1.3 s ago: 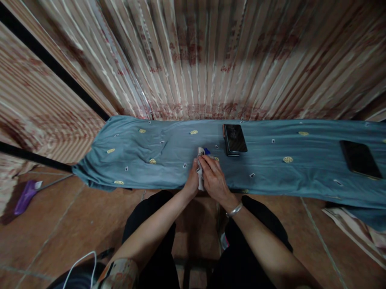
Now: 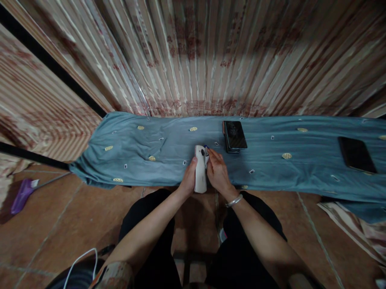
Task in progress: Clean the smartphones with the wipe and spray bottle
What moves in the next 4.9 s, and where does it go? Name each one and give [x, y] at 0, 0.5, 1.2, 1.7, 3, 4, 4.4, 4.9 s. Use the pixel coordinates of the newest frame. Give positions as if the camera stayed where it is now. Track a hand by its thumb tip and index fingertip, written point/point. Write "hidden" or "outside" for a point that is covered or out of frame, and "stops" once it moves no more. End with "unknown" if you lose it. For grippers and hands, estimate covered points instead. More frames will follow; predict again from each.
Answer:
white smartphone: [201, 169] [200, 168] [199, 168] [200, 170] [202, 173] [200, 164] [196, 157] [194, 155]
thin grayish-white wipe: [206, 156] [204, 159] [201, 159] [203, 158] [203, 158] [204, 158] [202, 168] [199, 179]
right hand: [209, 160]/[204, 148] [209, 162]/[202, 150] [207, 164]/[199, 152] [208, 163]/[202, 150] [209, 161]/[201, 148] [208, 160]/[203, 148] [205, 169]/[199, 156] [205, 175]/[196, 169]

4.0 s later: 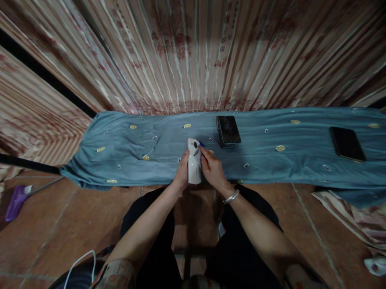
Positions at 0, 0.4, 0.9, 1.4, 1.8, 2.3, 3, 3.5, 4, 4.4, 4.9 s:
white smartphone: [194, 161] [190, 155] [188, 153] [192, 154] [192, 155] [196, 158] [201, 165] [197, 161] [196, 161] [190, 153] [184, 151]
thin grayish-white wipe: [198, 155] [196, 166] [194, 176] [191, 174] [189, 172] [193, 163] [201, 151] [199, 154] [198, 155] [190, 166] [189, 167]
left hand: [189, 149]/[198, 150] [182, 143]/[197, 146] [179, 142]/[196, 146] [183, 145]/[198, 149] [183, 147]/[197, 152] [188, 154]/[195, 148] [195, 152]/[203, 149] [191, 150]/[200, 147] [191, 149]/[201, 147] [182, 148]/[195, 147] [174, 142]/[191, 142]
right hand: [202, 157]/[197, 146] [200, 166]/[193, 154] [199, 173]/[190, 166] [196, 174]/[187, 166] [193, 174]/[184, 161] [196, 166]/[190, 151] [205, 154]/[200, 141] [203, 159]/[198, 146] [200, 163]/[194, 149] [194, 172]/[186, 157] [196, 175]/[186, 162]

